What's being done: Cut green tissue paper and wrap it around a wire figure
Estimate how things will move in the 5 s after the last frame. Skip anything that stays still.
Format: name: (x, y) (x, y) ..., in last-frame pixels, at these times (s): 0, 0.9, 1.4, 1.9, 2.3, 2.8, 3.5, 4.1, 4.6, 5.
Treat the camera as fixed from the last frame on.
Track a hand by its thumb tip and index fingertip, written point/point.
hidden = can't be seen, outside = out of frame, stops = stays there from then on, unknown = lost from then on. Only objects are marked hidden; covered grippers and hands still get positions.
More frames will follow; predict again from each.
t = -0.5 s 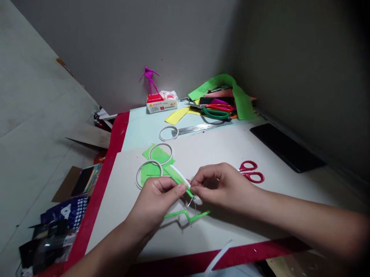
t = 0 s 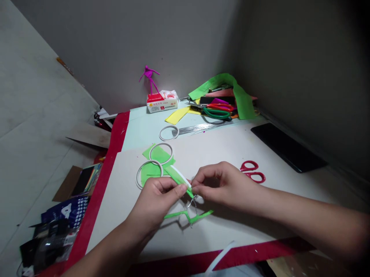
wire figure wrapped in green paper: (189, 206) (191, 206) (193, 211) (193, 212) (193, 212) (193, 213) (196, 231) (200, 247) (194, 248) (178, 190)
white tape backing strip: (182, 176) (182, 176) (186, 184) (188, 186) (190, 188) (193, 190) (202, 174) hidden hidden hidden
left hand: (192, 186)/(188, 195) (193, 186)/(191, 191) (194, 190)/(194, 195) (195, 193)/(198, 198) (195, 194)/(198, 198) (196, 194)/(198, 198) (201, 208)/(201, 210) (210, 222)/(211, 229) (206, 219)/(213, 229) (162, 161)/(192, 186)
right hand: (194, 191)/(194, 196) (205, 172)/(206, 175) (196, 188)/(193, 193) (198, 194)/(197, 196) (197, 192)/(196, 195) (201, 189)/(202, 192) (217, 157)/(198, 153) (203, 204)/(193, 205) (204, 213)/(200, 212) (208, 177)/(204, 181)

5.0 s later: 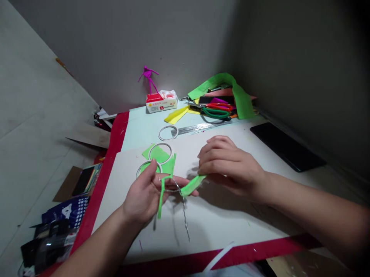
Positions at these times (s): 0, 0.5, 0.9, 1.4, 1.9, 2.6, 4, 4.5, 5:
wire figure wrapped in green paper: (177, 189) (178, 188) (182, 186) (184, 185) (187, 187) (187, 187) (191, 190) (192, 191) (198, 208)
left hand: (161, 159)/(190, 185) (185, 177)/(195, 197) (190, 179)/(197, 204) (188, 173)/(193, 210) (200, 194)/(191, 206) (189, 194)/(191, 212) (197, 198)/(190, 210) (199, 196)/(198, 194) (208, 210)/(217, 192)
right hand: (206, 175)/(202, 179) (202, 177)/(190, 165) (196, 189)/(192, 188) (197, 183)/(196, 187) (195, 187)/(198, 190) (195, 189)/(198, 191) (195, 193)/(195, 196) (197, 192)/(193, 183) (201, 215)/(197, 189)

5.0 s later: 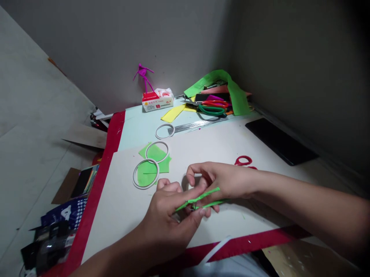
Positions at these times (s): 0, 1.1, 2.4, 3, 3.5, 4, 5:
wire figure wrapped in green paper: (193, 205) (176, 184) (170, 179) (174, 181) (176, 191) (165, 180) (163, 175)
left hand: (203, 207)/(212, 188) (183, 186)/(182, 194) (178, 171)/(177, 201) (187, 184)/(180, 192) (186, 192)/(182, 199) (178, 184)/(174, 184) (171, 175)/(168, 178)
right hand: (195, 212)/(192, 186) (191, 175)/(190, 179) (189, 184)/(187, 188) (186, 184)/(188, 186) (191, 178)/(188, 182) (194, 173)/(190, 176) (196, 157)/(197, 161)

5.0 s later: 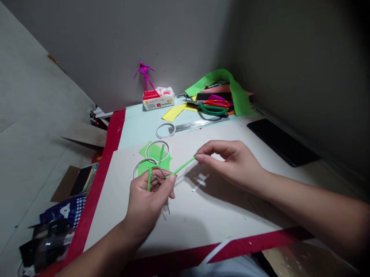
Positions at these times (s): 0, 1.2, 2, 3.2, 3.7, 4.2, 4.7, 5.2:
wire figure wrapped in green paper: (164, 174) (168, 173) (163, 164) (183, 174) (180, 227) (173, 223) (169, 233) (168, 225)
small red-handled scissors: (247, 163) (247, 163) (247, 163) (247, 163) (247, 163) (235, 165) (235, 167) (224, 161)
left hand: (172, 174)/(169, 177) (180, 176)/(178, 177) (170, 171)/(167, 169) (166, 172)/(189, 186) (201, 197)/(207, 198) (191, 191)/(197, 193) (192, 199)/(197, 201) (186, 188)/(193, 191)
right hand: (198, 157)/(199, 160) (197, 169)/(184, 166) (196, 168)/(192, 170) (222, 160)/(220, 161) (211, 179)/(204, 179) (253, 164)/(249, 167) (253, 166)/(251, 170) (237, 165)/(237, 167)

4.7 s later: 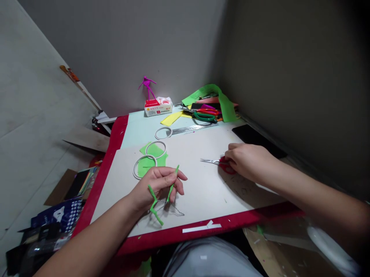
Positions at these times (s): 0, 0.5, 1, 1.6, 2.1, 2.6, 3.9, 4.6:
wire figure wrapped in green paper: (162, 200) (162, 196) (159, 196) (151, 202) (150, 202) (150, 201) (152, 193) (151, 194)
small red-handled scissors: (220, 163) (211, 158) (201, 163) (192, 184) (191, 187) (191, 185) (211, 152) (207, 152)
left hand: (180, 176)/(185, 180) (176, 170)/(182, 174) (172, 168)/(176, 175) (171, 176)/(170, 188) (173, 178)/(170, 190) (173, 178)/(170, 188) (170, 170)/(171, 179) (170, 171)/(172, 178)
right hand: (232, 159)/(232, 164) (219, 158)/(221, 162) (206, 169)/(209, 173) (193, 201)/(207, 197) (195, 207)/(205, 204) (191, 205)/(203, 203) (217, 155)/(225, 159) (189, 175)/(182, 165)

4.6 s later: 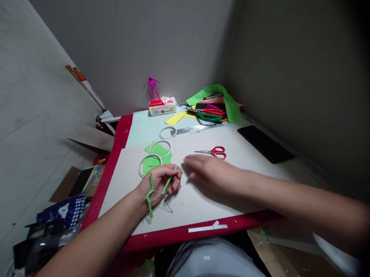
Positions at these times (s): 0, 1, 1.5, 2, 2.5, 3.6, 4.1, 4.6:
wire figure wrapped in green paper: (160, 192) (160, 189) (173, 167) (173, 165) (186, 156) hidden hidden (187, 159)
green tissue paper square: hidden hidden hidden hidden hidden (161, 153) (176, 169) (196, 190)
left hand: (178, 170)/(180, 177) (177, 161)/(190, 185) (180, 162)/(185, 173) (177, 159)/(182, 174) (156, 148)/(161, 153) unknown
right hand: (195, 175)/(188, 164) (189, 171)/(188, 173) (197, 156)/(189, 154) (190, 170)/(191, 180) (205, 155)/(206, 161) (167, 152)/(165, 153) unknown

